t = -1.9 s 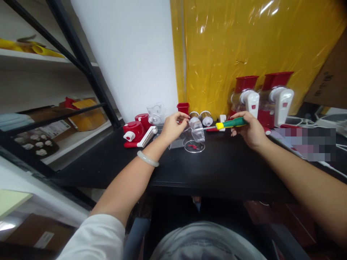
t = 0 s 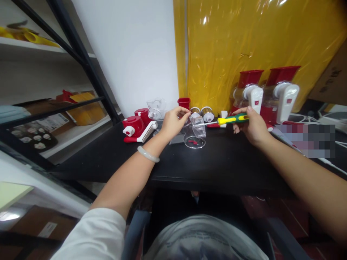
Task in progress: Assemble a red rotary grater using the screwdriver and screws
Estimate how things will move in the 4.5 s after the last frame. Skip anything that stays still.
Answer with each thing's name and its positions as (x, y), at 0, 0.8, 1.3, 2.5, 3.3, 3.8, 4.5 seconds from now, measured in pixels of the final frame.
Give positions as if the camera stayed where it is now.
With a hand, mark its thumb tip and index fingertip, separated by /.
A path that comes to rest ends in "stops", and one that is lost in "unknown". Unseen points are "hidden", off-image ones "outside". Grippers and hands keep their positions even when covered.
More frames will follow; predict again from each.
right hand: (245, 106)/(236, 114) (235, 114)/(238, 113) (241, 115)/(237, 113) (244, 116)/(237, 114) (240, 115)/(237, 114) (240, 116)/(237, 114) (239, 112)/(237, 115)

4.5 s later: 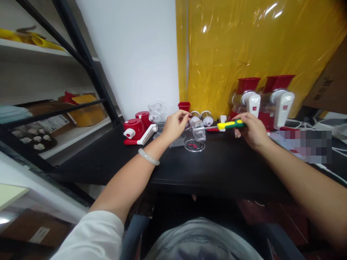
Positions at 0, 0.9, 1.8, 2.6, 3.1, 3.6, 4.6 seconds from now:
right hand: (238, 117)/(237, 120) (239, 120)/(236, 119) (239, 114)/(234, 120) (236, 116)/(236, 119) (238, 120)/(236, 119) (238, 115)/(234, 120) (233, 110)/(230, 118)

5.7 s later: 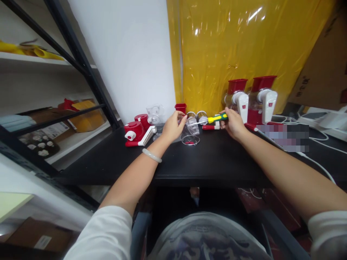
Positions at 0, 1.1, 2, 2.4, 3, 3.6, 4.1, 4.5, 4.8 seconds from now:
right hand: (224, 107)/(222, 114) (231, 106)/(225, 115) (223, 110)/(222, 116) (226, 111)/(221, 115) (222, 110)/(221, 116) (223, 115)/(222, 114) (222, 111)/(221, 116) (223, 117)/(221, 115) (222, 115)/(221, 115)

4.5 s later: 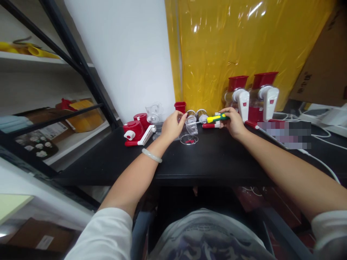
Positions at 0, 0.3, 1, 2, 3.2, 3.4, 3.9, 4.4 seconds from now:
left hand: (186, 115)/(184, 118) (186, 115)/(184, 118) (186, 114)/(181, 114) (186, 114)/(184, 127) stops
right hand: (224, 115)/(222, 112) (222, 113)/(222, 113) (224, 112)/(222, 112) (227, 108)/(221, 114) (223, 111)/(222, 112) (222, 108)/(221, 114) (224, 111)/(222, 113) (225, 106)/(224, 118)

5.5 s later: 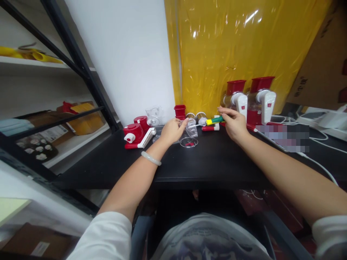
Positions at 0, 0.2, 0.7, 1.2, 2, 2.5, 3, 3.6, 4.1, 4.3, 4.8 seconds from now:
right hand: (221, 114)/(220, 111) (221, 114)/(219, 111) (221, 118)/(219, 113) (225, 121)/(220, 116) (225, 118)/(224, 112) (225, 118)/(222, 114) (224, 120)/(223, 112) (221, 117)/(222, 112) (219, 113)/(222, 113) (220, 112)/(222, 115) (225, 112)/(221, 109)

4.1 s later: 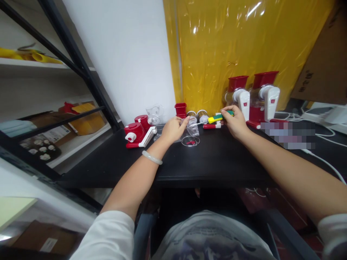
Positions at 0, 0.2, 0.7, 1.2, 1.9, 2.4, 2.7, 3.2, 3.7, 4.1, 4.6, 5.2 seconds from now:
right hand: (221, 110)/(223, 111) (221, 109)/(223, 112) (226, 110)/(222, 106) (227, 104)/(220, 109) (225, 110)/(229, 98) (224, 107)/(229, 100) (225, 107)/(226, 106) (225, 114)/(227, 106) (224, 107)/(224, 111) (227, 112)/(226, 108) (223, 110)/(225, 109) (226, 113)/(224, 110)

